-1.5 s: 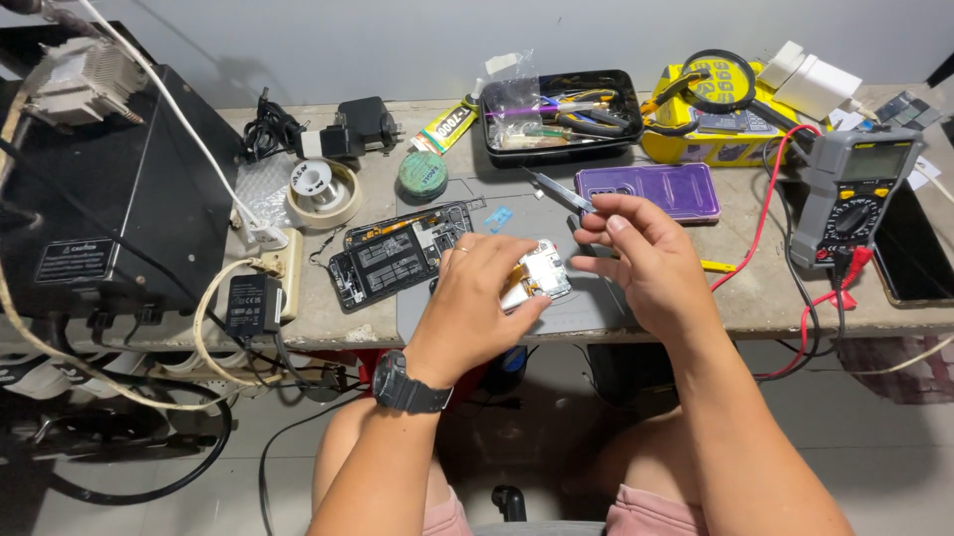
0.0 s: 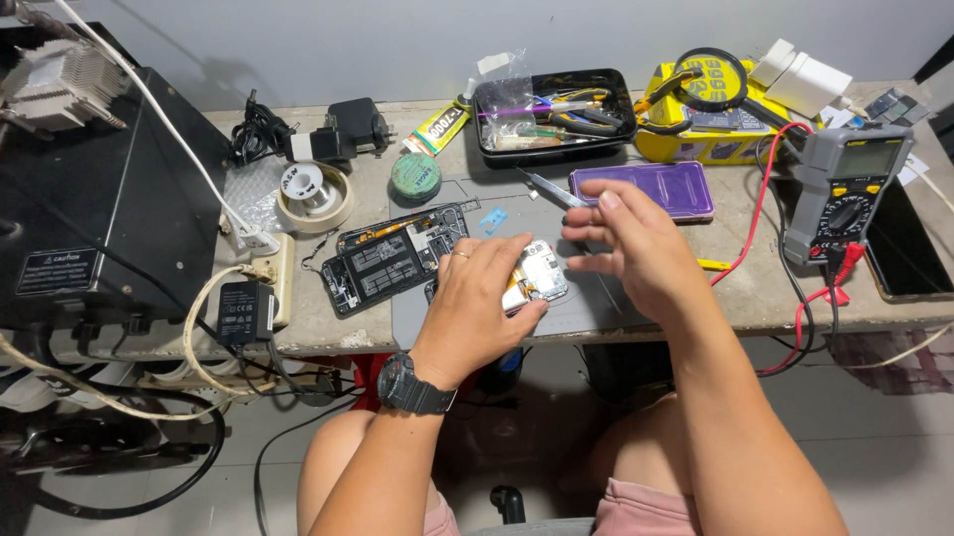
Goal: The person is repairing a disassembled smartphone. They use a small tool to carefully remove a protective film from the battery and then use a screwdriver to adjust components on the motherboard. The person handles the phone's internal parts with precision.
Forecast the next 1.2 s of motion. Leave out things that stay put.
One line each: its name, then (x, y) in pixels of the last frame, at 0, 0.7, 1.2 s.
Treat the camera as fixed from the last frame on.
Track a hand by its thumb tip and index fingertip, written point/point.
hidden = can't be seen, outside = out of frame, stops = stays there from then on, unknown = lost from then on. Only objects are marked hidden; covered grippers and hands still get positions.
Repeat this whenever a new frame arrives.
right hand: (605, 195)/(585, 186) (618, 221)/(582, 209) (626, 217)/(588, 208)

